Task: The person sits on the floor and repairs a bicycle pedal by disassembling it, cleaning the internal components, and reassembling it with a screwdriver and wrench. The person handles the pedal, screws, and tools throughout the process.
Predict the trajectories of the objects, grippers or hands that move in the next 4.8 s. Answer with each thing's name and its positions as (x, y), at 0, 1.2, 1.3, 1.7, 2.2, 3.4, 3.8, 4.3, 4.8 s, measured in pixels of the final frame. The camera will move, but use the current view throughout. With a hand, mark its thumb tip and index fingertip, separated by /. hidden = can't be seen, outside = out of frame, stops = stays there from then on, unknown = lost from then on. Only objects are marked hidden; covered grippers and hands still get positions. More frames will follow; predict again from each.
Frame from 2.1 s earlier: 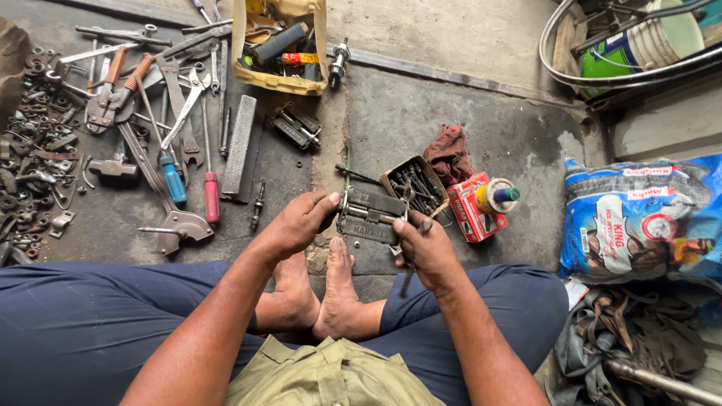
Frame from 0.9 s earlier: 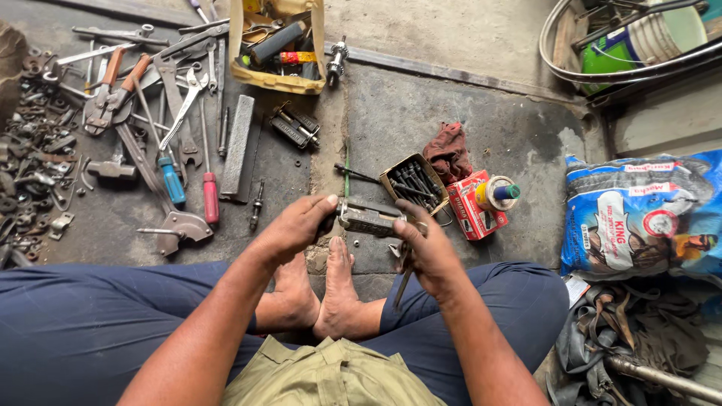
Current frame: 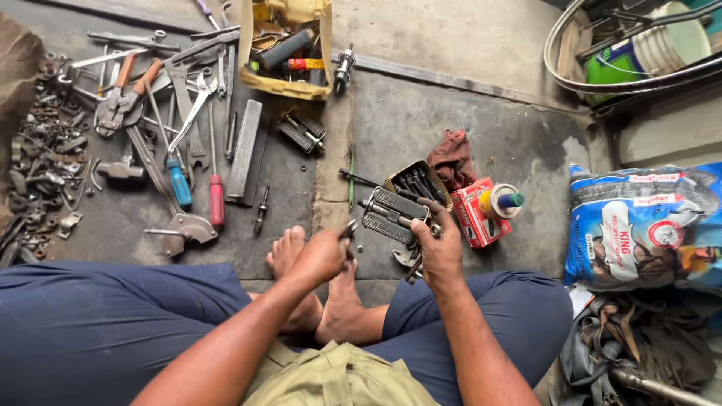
black bicycle pedal: (394, 217) (387, 215) (379, 219) (350, 218) (351, 221) (342, 213) (334, 206) (374, 216) (376, 226)
long ring spanner: (420, 258) (407, 265) (401, 269) (412, 216) (417, 226) (389, 244) (387, 237) hidden hidden
small open-end spanner: (347, 230) hidden hidden (317, 268) (307, 268) hidden (305, 262) (292, 234) (277, 202)
left hand: (346, 234)/(350, 226) (352, 210)/(357, 181) (351, 200)/(354, 192) (331, 190)/(342, 214) (335, 190)/(345, 217) (311, 182)/(322, 198) (306, 183)/(318, 201) (313, 183)/(308, 191) (345, 202)/(342, 209)
right hand: (413, 219)/(418, 197) (401, 223)/(409, 203) (389, 228)/(398, 206) (384, 220)/(407, 214) (369, 236)/(379, 223) (365, 224)/(369, 233) (381, 224)/(386, 231) (387, 217)/(383, 214) (395, 222)/(384, 220)

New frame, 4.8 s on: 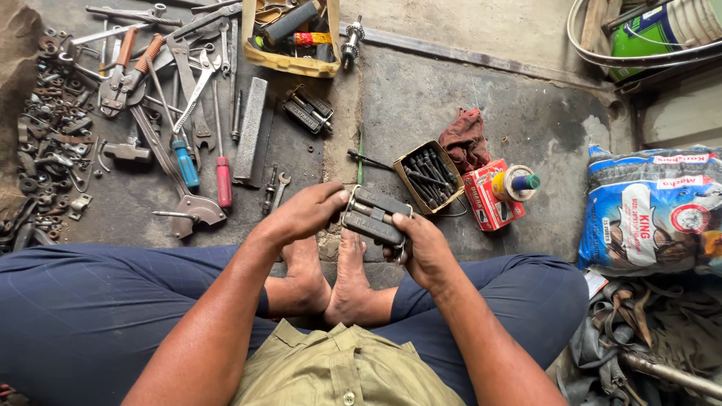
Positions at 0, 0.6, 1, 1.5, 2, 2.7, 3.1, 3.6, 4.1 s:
black bicycle pedal: (376, 217) (381, 208) (371, 217) (382, 222) (363, 226) (386, 201) (370, 200) (345, 207) (301, 182)
small open-end spanner: (279, 194) (279, 194) (279, 194) (279, 194) (276, 194) (348, 188) hidden hidden hidden
left hand: (344, 192)/(341, 199) (342, 183)/(336, 202) (343, 185)/(338, 201) (263, 192)/(260, 194) (274, 202)/(267, 196) (328, 204)/(337, 188) (320, 207)/(330, 189) (317, 179)/(314, 170) (289, 154)/(311, 171)
right hand: (395, 212)/(384, 210) (447, 206)/(427, 208) (409, 215)/(397, 203) (386, 226)/(389, 224) (379, 232)/(374, 219) (389, 215)/(401, 201) (380, 210)/(394, 195) (355, 208)/(365, 194) (381, 176)/(388, 174)

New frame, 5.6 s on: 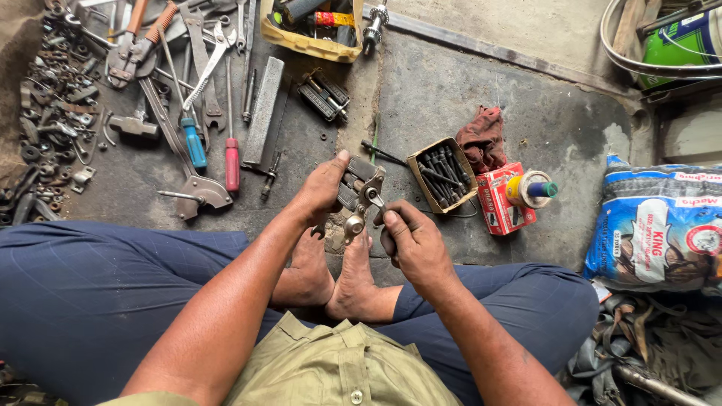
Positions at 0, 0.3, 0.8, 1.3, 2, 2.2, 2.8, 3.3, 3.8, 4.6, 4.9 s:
black bicycle pedal: (359, 188) (364, 192) (360, 233) (368, 202) (360, 149) (354, 150) (354, 152) (277, 86) (264, 81) (271, 112) (317, 139)
long ring spanner: (391, 217) (405, 214) (438, 235) (442, 175) (394, 204) stops
purple-handled screwdriver: outside outside outside outside outside outside outside outside outside outside (437, 186)
left hand: (344, 152)/(360, 174) (352, 158)/(362, 185) (370, 209)/(359, 218) (359, 172)/(360, 191) (327, 128)/(346, 138) (328, 133)/(347, 143) (325, 137)/(337, 149) (239, 77)/(244, 87) (232, 80)/(232, 84) (236, 102)/(242, 114) (282, 119)/(306, 135)
right hand: (388, 215)/(381, 226) (396, 214)/(394, 223) (409, 257)/(412, 251) (417, 210)/(415, 205) (392, 155)/(394, 155) (368, 149)/(373, 140) (372, 155)/(376, 136) (281, 1)/outside outside (314, 33)/(308, 13) (441, 200)/(442, 176)

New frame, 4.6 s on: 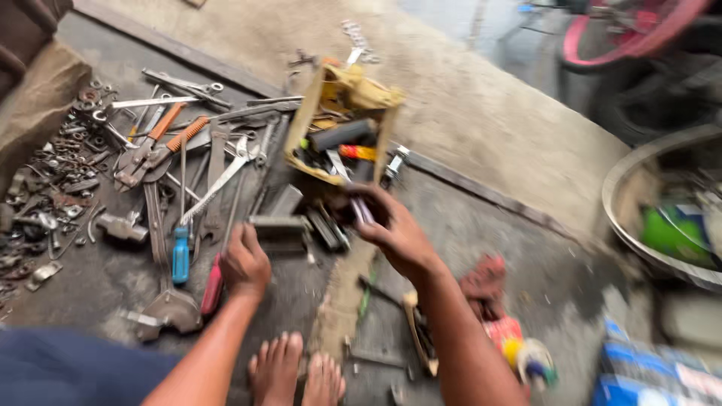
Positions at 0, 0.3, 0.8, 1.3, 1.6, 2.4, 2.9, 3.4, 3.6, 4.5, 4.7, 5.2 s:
black bicycle pedal: (280, 236) (318, 271) (333, 405) outside outside outside outside outside outside outside outside outside
purple-handled screwdriver: (358, 205) (438, 380) outside outside outside outside outside outside outside outside outside outside
left hand: (249, 223)/(250, 230) (290, 249)/(308, 262) (312, 377)/(331, 384) (328, 400)/(332, 404) (328, 394)/(337, 401) (337, 394)/outside (339, 398)/(339, 401) (343, 403)/outside (343, 404)/outside outside outside (340, 401)/outside
right hand: (354, 220)/(350, 191) (441, 405)/(445, 377) outside outside outside outside outside outside outside outside outside outside

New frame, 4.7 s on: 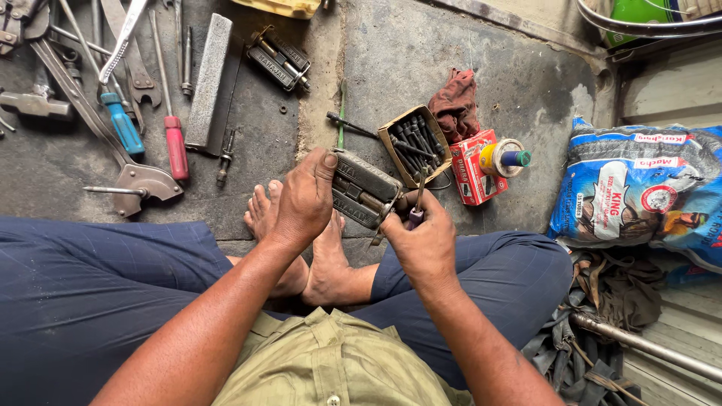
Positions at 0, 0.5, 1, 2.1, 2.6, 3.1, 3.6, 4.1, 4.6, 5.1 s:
black bicycle pedal: (363, 192) (350, 204) (340, 205) (329, 191) (338, 193) (341, 192) (342, 193) (345, 195) (338, 189) (343, 184)
purple-handled screwdriver: (416, 211) (387, 213) (394, 215) (360, 230) (380, 223) (397, 215) (382, 222) (374, 227) (395, 212) (387, 204)
left hand: (331, 154)/(329, 165) (326, 160)/(331, 186) (327, 161)/(337, 190) (299, 148)/(321, 171) (307, 148)/(322, 175) (309, 146)/(318, 168) (312, 148)/(316, 175) (315, 152)/(319, 174) (306, 146)/(317, 174) (304, 140)/(321, 168)
right hand: (386, 212)/(397, 208) (365, 217)/(377, 207) (375, 222)/(385, 197) (373, 255)/(360, 215) (400, 255)/(377, 212) (414, 230)/(394, 194) (404, 241)/(394, 211) (396, 255)/(385, 227) (367, 216)/(382, 197) (353, 201)/(371, 185)

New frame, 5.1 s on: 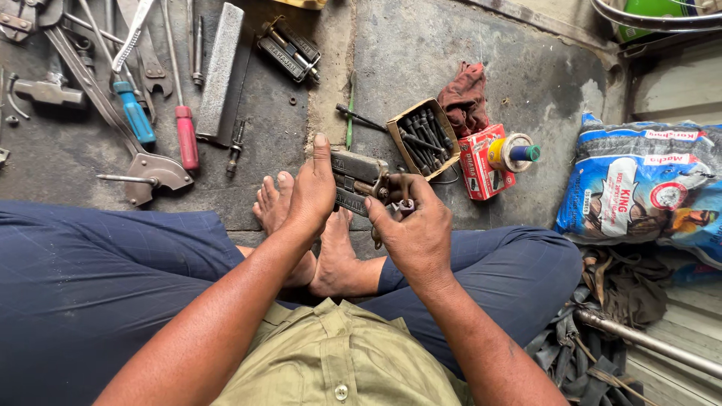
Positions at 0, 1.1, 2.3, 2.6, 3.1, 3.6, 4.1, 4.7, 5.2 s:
black bicycle pedal: (358, 184) (360, 182) (307, 164) (313, 166) (337, 175) (342, 174) (336, 163) (361, 167) (387, 178)
long ring spanner: hidden hidden (376, 179) (387, 172) (435, 189) (412, 204) (386, 213) (381, 193) (409, 247)
purple-handled screwdriver: (405, 204) (411, 207) (378, 234) stops
left hand: (319, 140)/(335, 168) (325, 141)/(336, 172) (293, 117)/(311, 141) (294, 126)/(311, 150) (316, 130)/(322, 162) (316, 124)/(320, 151) (301, 119)/(308, 139) (326, 120)/(321, 132) (346, 149)/(345, 152)
right hand: (370, 201)/(387, 185) (386, 192)/(394, 185) (347, 184)/(350, 172) (370, 152)/(371, 148) (371, 213)/(375, 194) (365, 208)/(381, 204) (366, 195)/(369, 203) (360, 178)/(383, 153) (410, 193)/(405, 185)

